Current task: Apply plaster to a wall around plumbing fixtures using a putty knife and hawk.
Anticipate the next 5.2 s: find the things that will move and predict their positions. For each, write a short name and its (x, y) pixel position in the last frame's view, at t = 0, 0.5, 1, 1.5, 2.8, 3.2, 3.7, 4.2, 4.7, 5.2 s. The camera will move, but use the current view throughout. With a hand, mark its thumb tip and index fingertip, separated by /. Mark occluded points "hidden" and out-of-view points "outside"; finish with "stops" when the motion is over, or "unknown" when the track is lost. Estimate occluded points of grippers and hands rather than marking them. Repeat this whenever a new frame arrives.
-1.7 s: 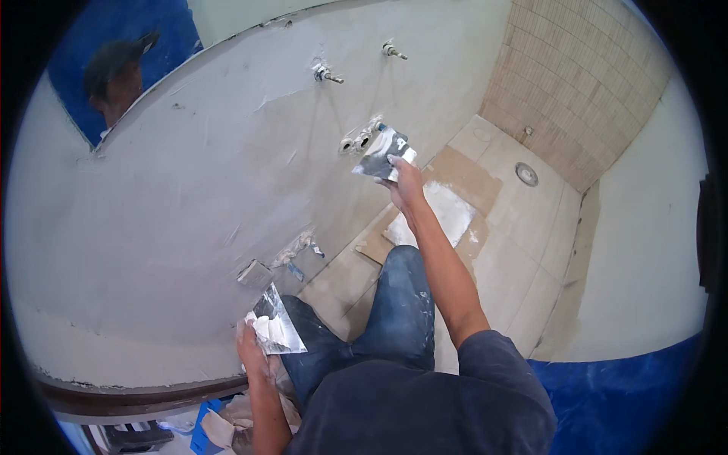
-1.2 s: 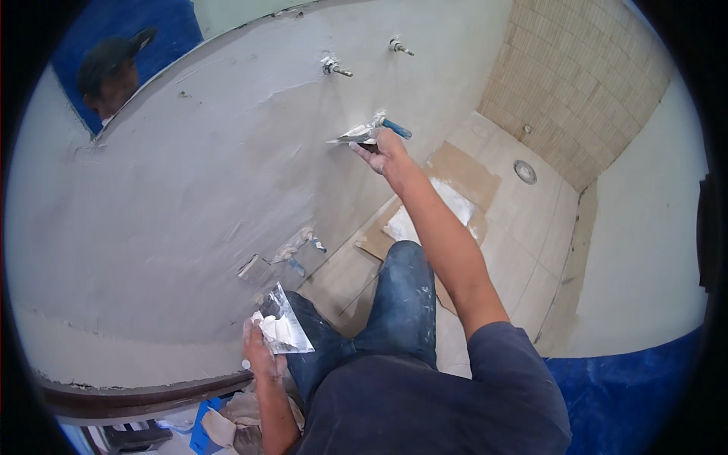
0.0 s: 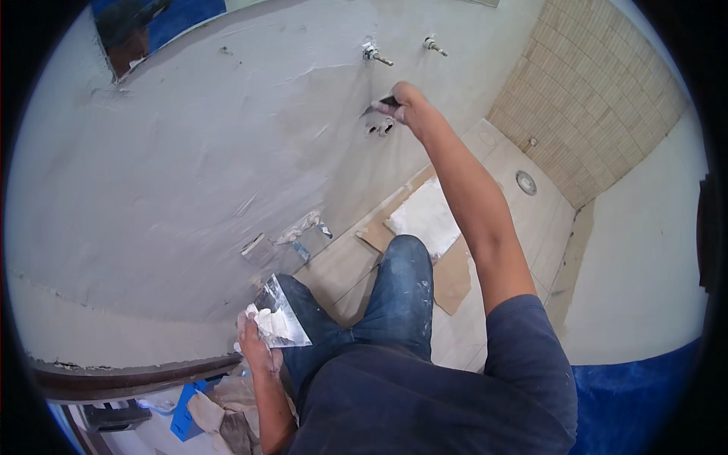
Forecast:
plaster-smeared steel putty knife: (381, 107) (395, 115) (392, 102) (397, 110) (405, 89) (394, 110) (402, 95) (372, 123) (321, 113) (373, 87)
right hand: (393, 87)/(385, 86) (408, 107)/(399, 104) (401, 84)/(395, 84) (408, 102)/(402, 100) (414, 83)/(409, 78) (403, 96)/(400, 92) (405, 91)/(400, 85) (386, 114)/(379, 111) (322, 127)/(333, 100) (382, 99)/(370, 78)

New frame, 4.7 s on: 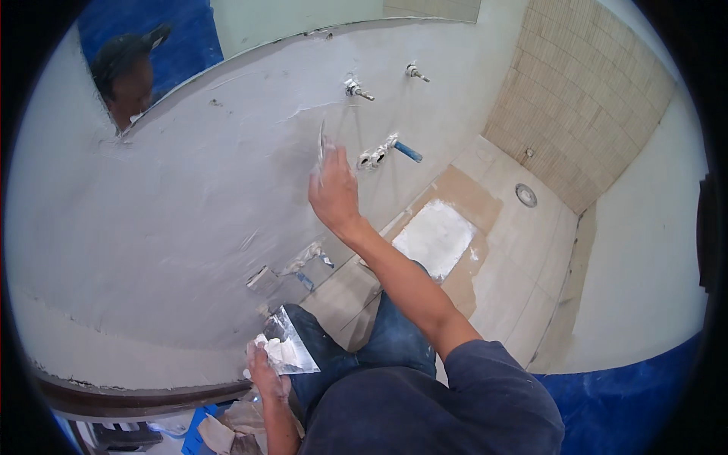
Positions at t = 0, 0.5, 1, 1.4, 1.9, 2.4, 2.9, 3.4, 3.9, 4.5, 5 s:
plaster-smeared steel putty knife: (322, 150) (372, 120) (363, 138) (382, 105) (374, 92) (427, 122) (415, 82) (380, 97) (380, 86) (405, 69) (415, 97)
right hand: (324, 165)/(333, 137) (381, 132)/(368, 112) (375, 145)/(358, 128) (395, 112)/(373, 104) (395, 103)/(367, 99) (423, 134)/(424, 116) (414, 86)/(418, 74) (395, 109)/(391, 86) (391, 104)/(392, 78) (401, 77)/(405, 62) (414, 104)/(415, 84)

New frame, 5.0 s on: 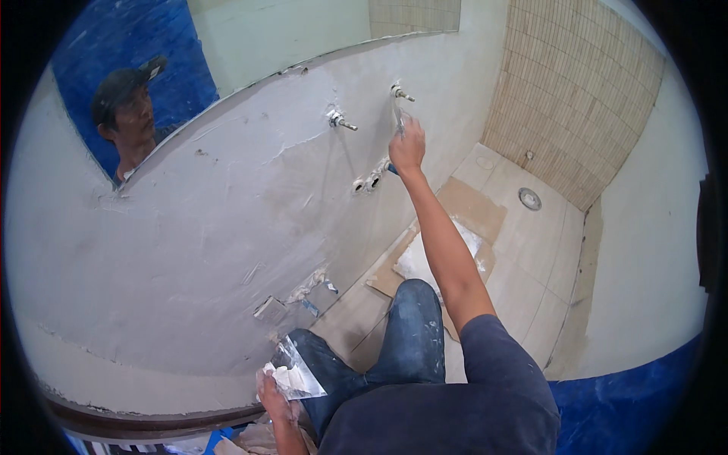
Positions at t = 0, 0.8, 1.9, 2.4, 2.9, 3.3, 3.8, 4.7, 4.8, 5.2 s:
plaster-smeared steel putty knife: (400, 122) (412, 150) (395, 159) (390, 155) (385, 165) (351, 152) (397, 147) (348, 145) (346, 145) (354, 191)
right hand: (401, 129)/(399, 109) (407, 156)/(410, 146) (406, 147)/(400, 147) (395, 135)/(391, 134) (391, 150)/(386, 149) (346, 153)/(351, 155) (391, 158)/(397, 146) (361, 159)/(343, 137) (356, 157)/(338, 137) (367, 198)/(357, 173)

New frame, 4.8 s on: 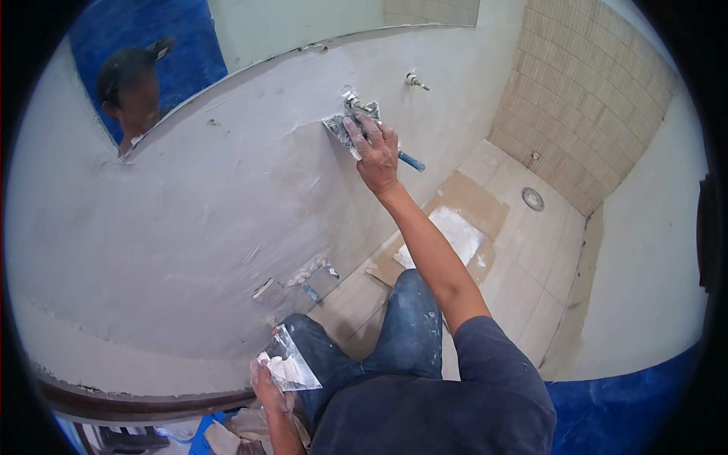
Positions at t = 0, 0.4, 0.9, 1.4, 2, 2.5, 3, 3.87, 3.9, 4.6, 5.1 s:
wide steel scraper heaped with plaster: (289, 364) (287, 363) (288, 362) (289, 365) (305, 327) (330, 345) (340, 327) (343, 327) (341, 329) (340, 354) (306, 346)
plaster-smeared steel putty knife: (354, 129) (359, 177) (404, 107) (348, 191) (344, 343) (345, 326) (358, 328) (374, 342) (372, 346) (362, 351) (365, 343)
left hand: (262, 363)/(259, 350) (260, 360)/(258, 348) (263, 360)/(264, 350) (264, 359)/(265, 349) (282, 331)/(286, 320) (302, 323)/(301, 313) (331, 304)/(327, 303) (318, 325)/(322, 319) (318, 326)/(322, 321) (321, 337)/(327, 328) (286, 336)/(292, 328)
right hand: (363, 141)/(346, 119) (372, 184)/(363, 159) (406, 123)/(404, 101) (349, 196)/(344, 183) (360, 349)/(339, 347) (379, 324)/(348, 318) (358, 325)/(353, 322) (378, 348)/(369, 333) (374, 351)/(364, 339) (395, 347)/(360, 365) (392, 339)/(363, 348)

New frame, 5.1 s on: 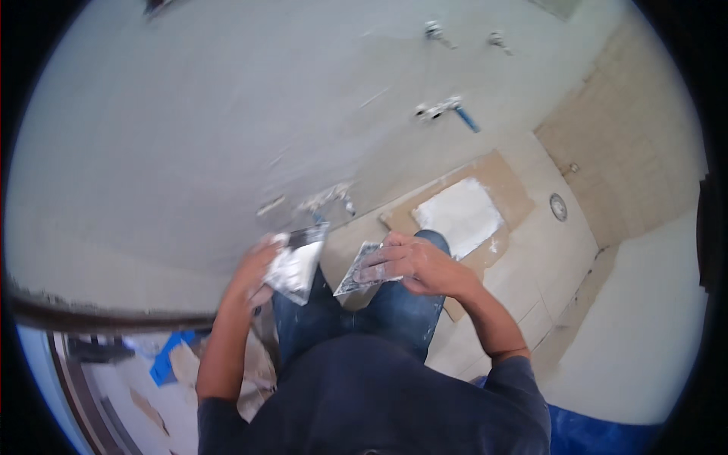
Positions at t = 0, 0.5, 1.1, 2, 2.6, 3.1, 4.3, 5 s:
wide steel scraper heaped with plaster: (297, 260) (173, 245) (166, 235) (167, 229) (165, 231) (164, 232) (167, 231) (176, 232)
plaster-smeared steel putty knife: (366, 268) (450, 131) (413, 120) (408, 103) (419, 63) (402, 103) (428, 28) (395, 18)
left hand: (280, 243)/(288, 237) (167, 208)/(173, 204) (163, 201)/(171, 197) (166, 196)/(174, 190) (162, 198)/(172, 191) (162, 199)/(172, 192) (165, 197)/(173, 192) (172, 200)/(181, 196)
right hand: (395, 273)/(364, 272) (457, 134)/(456, 126) (418, 117)/(418, 120) (397, 106)/(405, 101) (426, 80)/(420, 52) (415, 118)/(414, 90) (422, 39)/(430, 37) (377, 35)/(389, 27)

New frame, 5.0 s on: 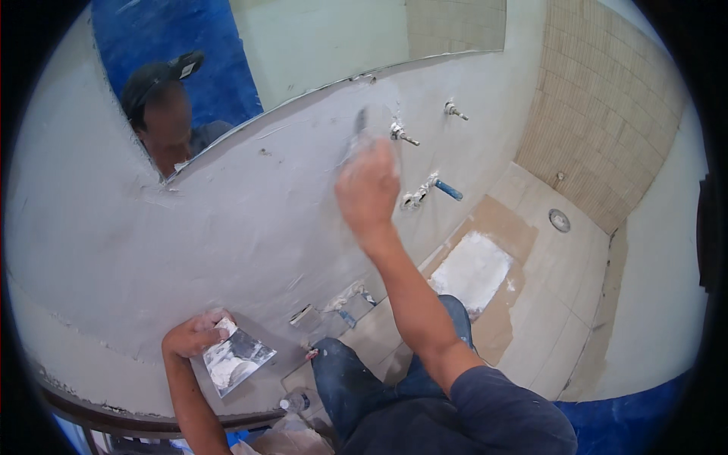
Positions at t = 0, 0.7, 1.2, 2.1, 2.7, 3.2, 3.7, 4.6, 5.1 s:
wide steel scraper heaped with plaster: (235, 356) (235, 355) (234, 354) (232, 354) (233, 355) (235, 354) (261, 336) (359, 352) (338, 351)
plaster-smeared steel putty knife: (366, 134) (339, 150) (394, 180) (395, 182) (367, 152) (411, 144) (357, 299) (392, 347) (418, 292)
left hand: (225, 331)/(231, 326) (224, 331)/(230, 327) (224, 329)/(228, 323) (222, 331)/(228, 323) (223, 329)/(228, 324) (223, 331)/(228, 325) (242, 318)/(247, 309) (342, 326)/(343, 313) (317, 342)/(320, 331)
right hand: (357, 157)/(364, 145) (340, 177)/(343, 143) (383, 187)/(390, 162) (384, 197)/(387, 167) (368, 179)/(364, 144) (413, 143)/(405, 133) (370, 297)/(356, 283) (426, 344)/(392, 357) (437, 300)/(414, 285)

